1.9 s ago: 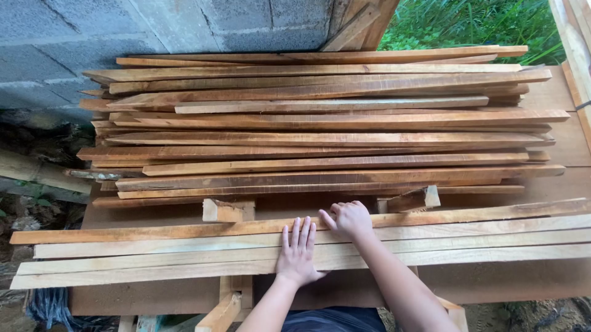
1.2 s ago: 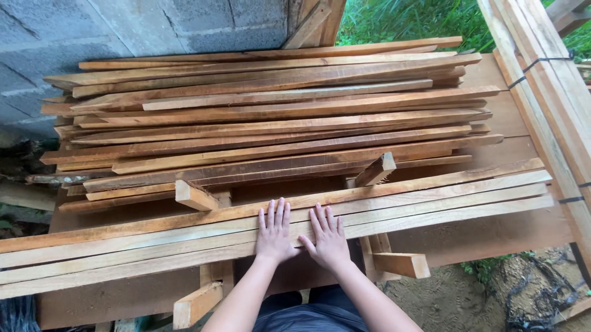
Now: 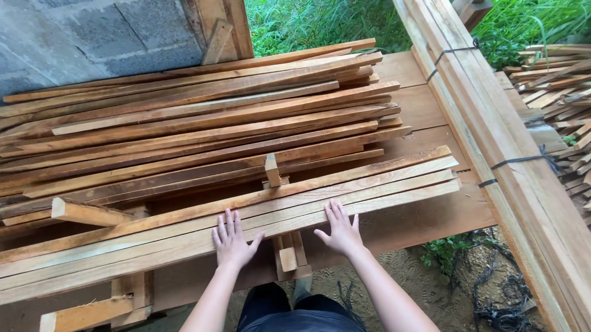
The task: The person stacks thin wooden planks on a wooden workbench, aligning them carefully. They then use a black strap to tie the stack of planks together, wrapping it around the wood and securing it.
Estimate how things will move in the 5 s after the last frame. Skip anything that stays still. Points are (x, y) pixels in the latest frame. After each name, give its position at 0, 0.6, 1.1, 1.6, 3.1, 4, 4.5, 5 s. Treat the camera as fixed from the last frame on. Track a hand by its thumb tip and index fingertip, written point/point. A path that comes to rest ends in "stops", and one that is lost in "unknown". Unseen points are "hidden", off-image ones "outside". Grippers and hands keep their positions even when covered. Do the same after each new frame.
stack of thin wooden planks: (226, 231) (224, 228) (256, 212) (283, 210) (295, 206) (305, 204) stops
left hand: (263, 234)/(236, 213) (256, 232)/(227, 211) (281, 197)/(260, 189) (381, 210)/(353, 177) (357, 219)/(346, 180) (373, 217)/(366, 172) (374, 215)/(367, 170) (381, 213)/(366, 170)
right hand: (315, 232)/(325, 205) (309, 231)/(323, 202) (378, 202)/(375, 191) (440, 179)/(446, 179) (453, 153)/(455, 157) (411, 150)/(428, 151) (421, 144)/(436, 143) (420, 135)/(433, 149)

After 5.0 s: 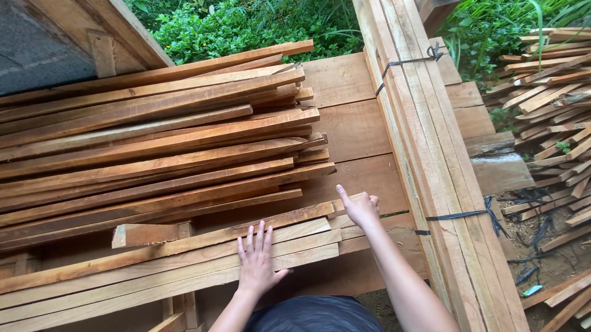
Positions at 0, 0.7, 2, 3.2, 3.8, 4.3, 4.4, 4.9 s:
stack of thin wooden planks: (180, 268) (191, 269) (189, 270) (168, 276) (169, 274) (153, 276) (153, 276) (164, 281)
left hand: (289, 271)/(267, 228) (290, 272)/(270, 227) (286, 270)/(271, 228) (291, 273)/(271, 231) (291, 273)/(272, 229) (282, 281)/(273, 232) stops
right hand: (340, 187)/(362, 197) (306, 205)/(333, 203) (335, 226)/(354, 223) (331, 238)/(320, 243) (324, 241)/(311, 248) (297, 258)/(301, 258) (296, 257)/(301, 257) (352, 247)/(378, 243)

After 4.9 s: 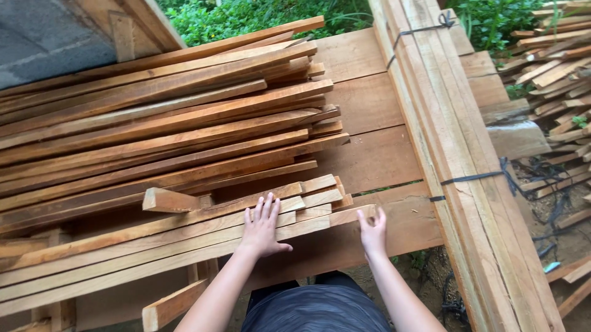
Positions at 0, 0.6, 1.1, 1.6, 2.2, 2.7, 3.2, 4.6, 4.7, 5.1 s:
right hand: (356, 210)/(381, 208) (321, 229)/(324, 220) (327, 223)/(331, 222) (365, 189)/(350, 198) (349, 190)/(342, 201) (335, 191)/(333, 205) (338, 196)/(333, 200) (344, 179)/(340, 190) (349, 177)/(332, 195) (360, 175)/(332, 190)

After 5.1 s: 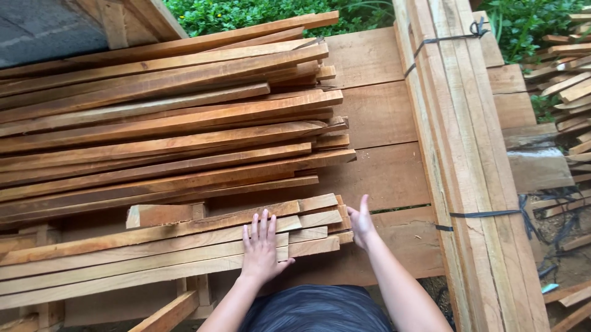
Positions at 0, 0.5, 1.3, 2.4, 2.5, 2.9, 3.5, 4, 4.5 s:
stack of thin wooden planks: (171, 253) (172, 252) (174, 252) (174, 254) (172, 253) (183, 255) (175, 252) stops
left hand: (293, 259)/(270, 217) (296, 262)/(272, 218) (295, 262)/(271, 220) (300, 248)/(275, 215) (297, 231)/(285, 204) (319, 212)/(315, 201) (324, 207)/(318, 197) (314, 217)/(314, 199) (306, 235)/(300, 195)
right hand: (368, 197)/(336, 205) (340, 197)/(334, 200) (343, 194)/(337, 203) (341, 197)/(337, 190) (343, 194)/(331, 194) (342, 183)/(321, 193) (342, 176)/(322, 189) (337, 209)/(342, 207) (325, 216)/(331, 211)

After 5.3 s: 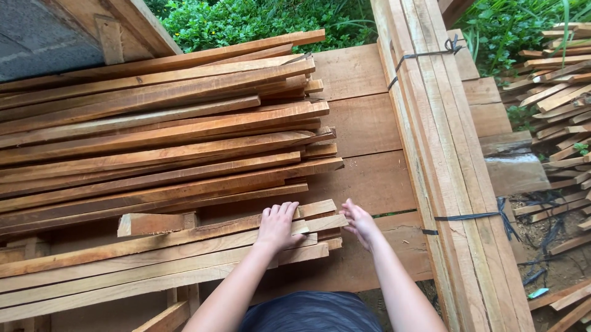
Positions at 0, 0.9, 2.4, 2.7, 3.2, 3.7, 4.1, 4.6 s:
left hand: (301, 237)/(296, 203) (301, 235)/(298, 201) (307, 258)/(307, 232) (319, 252)/(307, 217) (310, 245)/(293, 201) (304, 252)/(298, 202) stops
right hand: (349, 197)/(344, 203) (333, 184)/(317, 201) (313, 235)/(318, 229) (307, 237)/(312, 235) (358, 199)/(353, 206) (351, 198)/(331, 208) (356, 191)/(336, 199) (341, 194)/(341, 196)

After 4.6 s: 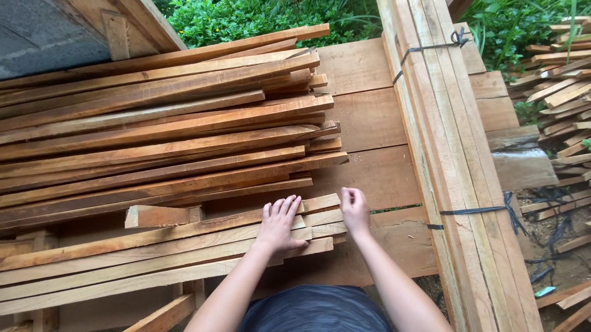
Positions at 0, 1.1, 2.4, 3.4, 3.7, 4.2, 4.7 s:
stack of thin wooden planks: (171, 254) (175, 255) (173, 249) (164, 263) (162, 260) (125, 270) (92, 284)
left hand: (303, 244)/(298, 197) (326, 253)/(330, 230) (325, 248)/(328, 225) (270, 252)/(254, 211) (262, 244)/(253, 210) (190, 275)/(191, 242) (135, 294)/(133, 243)
right hand: (341, 190)/(341, 192) (345, 241)/(349, 235) (338, 182)/(325, 190) (273, 276)/(268, 225) (263, 280)/(260, 235) (205, 294)/(202, 255) (149, 300)/(144, 256)

